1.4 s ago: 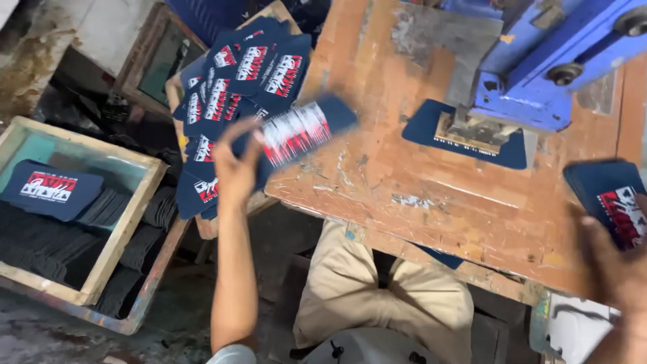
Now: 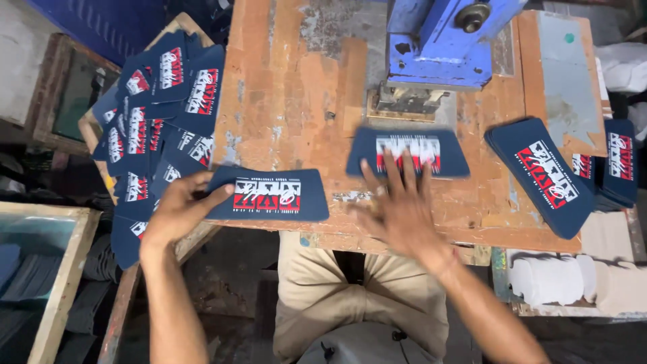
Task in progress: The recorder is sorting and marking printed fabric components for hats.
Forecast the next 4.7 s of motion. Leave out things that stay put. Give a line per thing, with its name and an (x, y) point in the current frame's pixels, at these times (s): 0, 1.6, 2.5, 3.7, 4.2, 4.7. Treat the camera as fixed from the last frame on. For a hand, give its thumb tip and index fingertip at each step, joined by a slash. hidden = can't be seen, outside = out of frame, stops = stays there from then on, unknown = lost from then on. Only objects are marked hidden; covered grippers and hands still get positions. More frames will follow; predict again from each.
navy printed fabric panel: (267, 194) (137, 144) stops
navy printed fabric panel: (407, 154) (400, 116) (316, 164) (282, 200) (158, 96) (148, 89)
navy printed fabric panel: (542, 175) (538, 155) (425, 192) (398, 127) (398, 127) (396, 120)
navy printed fabric panel: hidden hidden (542, 174) (542, 174) (554, 167) (416, 193)
left hand: (233, 188)/(229, 183) (147, 165)/(105, 158) (280, 168)/(266, 177) (247, 202)/(248, 190) (154, 119)/(119, 109) (339, 121)/(328, 109)
right hand: (352, 214)/(365, 163) (523, 204)/(532, 199) (364, 246)/(382, 196) (491, 198)/(511, 188) (568, 183)/(568, 177) (397, 206)/(407, 199)

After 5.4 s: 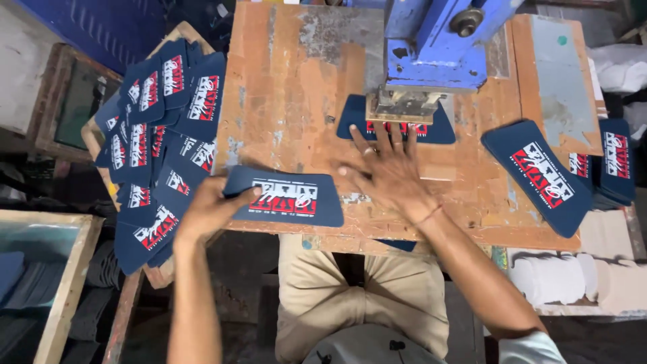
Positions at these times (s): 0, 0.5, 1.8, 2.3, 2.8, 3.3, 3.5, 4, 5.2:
navy printed fabric panel: (283, 197) (281, 193) (179, 83) stops
navy printed fabric panel: (396, 121) (387, 122) (387, 122) (387, 149) (280, 165) stops
navy printed fabric panel: (539, 176) (539, 176) (536, 174) (530, 167) (528, 170) (523, 203) (443, 208) stops
left hand: (256, 193)/(253, 197) (256, 192)/(255, 191) (315, 137)/(296, 98) (344, 148)/(329, 153) (228, 165)/(226, 159) stops
right hand: (343, 178)/(354, 133) (360, 206)/(364, 166) (527, 188)/(546, 170) (512, 183)/(530, 167) (522, 183)/(530, 169) (494, 198)/(493, 199) (423, 216)/(433, 209) (426, 205)/(435, 206) (428, 204)/(438, 208)

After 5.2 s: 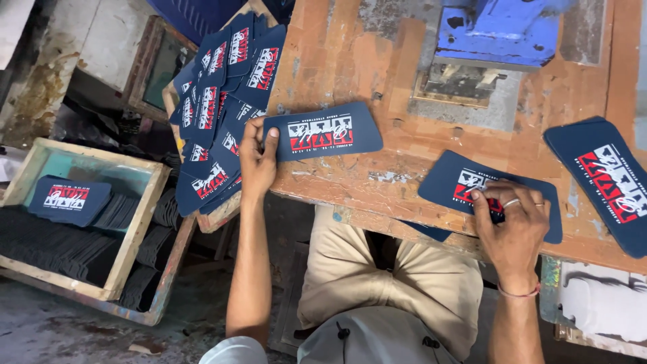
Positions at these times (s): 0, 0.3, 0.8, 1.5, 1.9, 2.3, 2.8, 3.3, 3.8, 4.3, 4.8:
navy printed fabric panel: (320, 131) (319, 132) (321, 132) (328, 146) (380, 186) (307, 115) (296, 110) (300, 110) (305, 108) (313, 123) (311, 129)
navy printed fabric panel: (489, 195) (488, 195) (489, 195) (490, 198) (491, 194) (497, 200) (505, 196) (508, 197) (507, 198) (497, 192) (502, 202)
left hand: (275, 128)/(275, 123) (274, 128)/(274, 122) (275, 129)/(273, 124) (290, 157)/(281, 146) (365, 176)/(341, 136) (301, 137)/(297, 139) (299, 126)/(304, 115) (293, 127)/(301, 111) (292, 129)/(295, 124) (384, 120)/(386, 95) (464, 148)/(462, 131)
right hand: (476, 193)/(486, 198) (476, 193)/(486, 198) (476, 193)/(486, 198) (477, 194)/(488, 196) (481, 191)/(491, 195) (485, 199)/(495, 204) (494, 196)/(503, 202) (497, 195)/(506, 203) (496, 196)/(504, 202) (493, 160)/(495, 147) (479, 143)/(474, 137)

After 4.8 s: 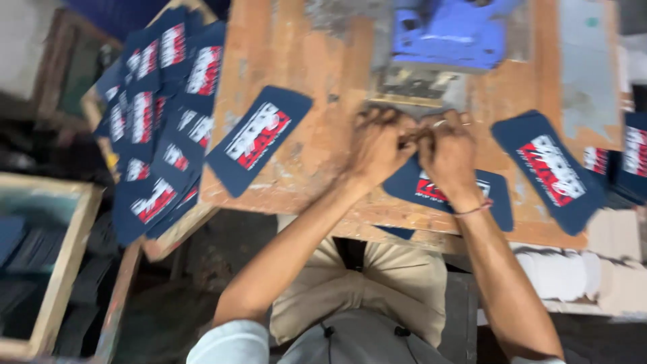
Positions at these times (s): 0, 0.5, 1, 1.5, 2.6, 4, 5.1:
navy printed fabric panel: (259, 140) (259, 140) (259, 140) (259, 140) (110, 79) (182, 58) (182, 58)
navy printed fabric panel: (450, 192) (450, 192) (438, 181) (400, 100) (416, 102) (261, 176) (242, 156)
navy printed fabric panel: (549, 171) (549, 171) (549, 171) (549, 171) (555, 162) (411, 131) (398, 104)
left hand: (412, 143)/(409, 126) (417, 149)/(414, 132) (320, 158)/(308, 124) (323, 112)/(336, 83) (129, 101)/(98, 97) (237, 171)/(232, 170) (203, 160)/(200, 151)
right hand: (426, 137)/(421, 132) (431, 139)/(426, 132) (386, 224)/(411, 182) (343, 157)/(358, 112) (543, 178)/(570, 166) (352, 187)/(367, 135) (516, 182)/(545, 163)

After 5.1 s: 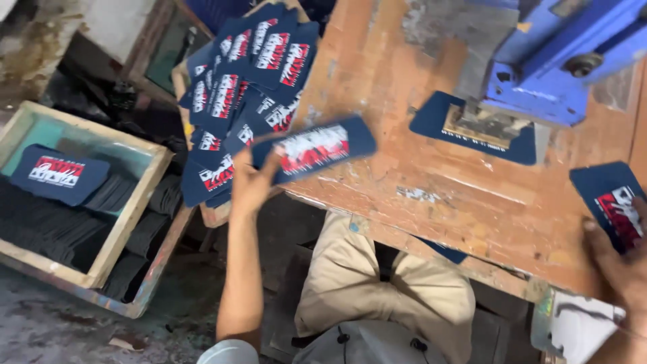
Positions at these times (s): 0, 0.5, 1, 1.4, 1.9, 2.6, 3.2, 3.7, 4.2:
navy printed fabric panel: (314, 149) (241, 86) stops
navy printed fabric panel: (474, 130) (474, 130) (477, 123) (352, 163) (357, 176) (352, 176) (261, 34) stops
navy printed fabric panel: (617, 210) (525, 218) (491, 197) (495, 190) (484, 125) (483, 133) (483, 133) (489, 122) (355, 154)
left hand: (280, 146)/(278, 137) (277, 115)/(251, 86) (433, 106)/(418, 101) (319, 155)/(312, 155) (333, 163)/(333, 162) (324, 168)/(327, 155) (256, 82)/(235, 66) (438, 119)/(429, 100) (306, 153)/(302, 150)
right hand: (585, 226)/(619, 213) (518, 234)/(532, 223) (457, 208)/(471, 196) (416, 233)/(443, 188) (407, 164)/(433, 128) (457, 237)/(468, 207) (515, 228)/(508, 234) (511, 227)/(500, 235) (504, 226)/(495, 232)

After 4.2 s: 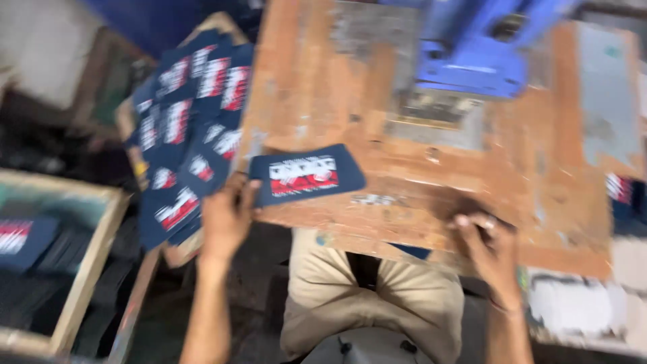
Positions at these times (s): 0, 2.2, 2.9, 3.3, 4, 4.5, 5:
thick stack of navy printed panels: hidden (642, 196) (645, 201) outside (477, 264) (436, 206) (421, 218)
right hand: (461, 220)/(455, 227) (586, 200)/(592, 232) (594, 206)/(591, 215) outside (477, 320)/(485, 283) (455, 276)/(549, 180) (434, 265)/(455, 183)

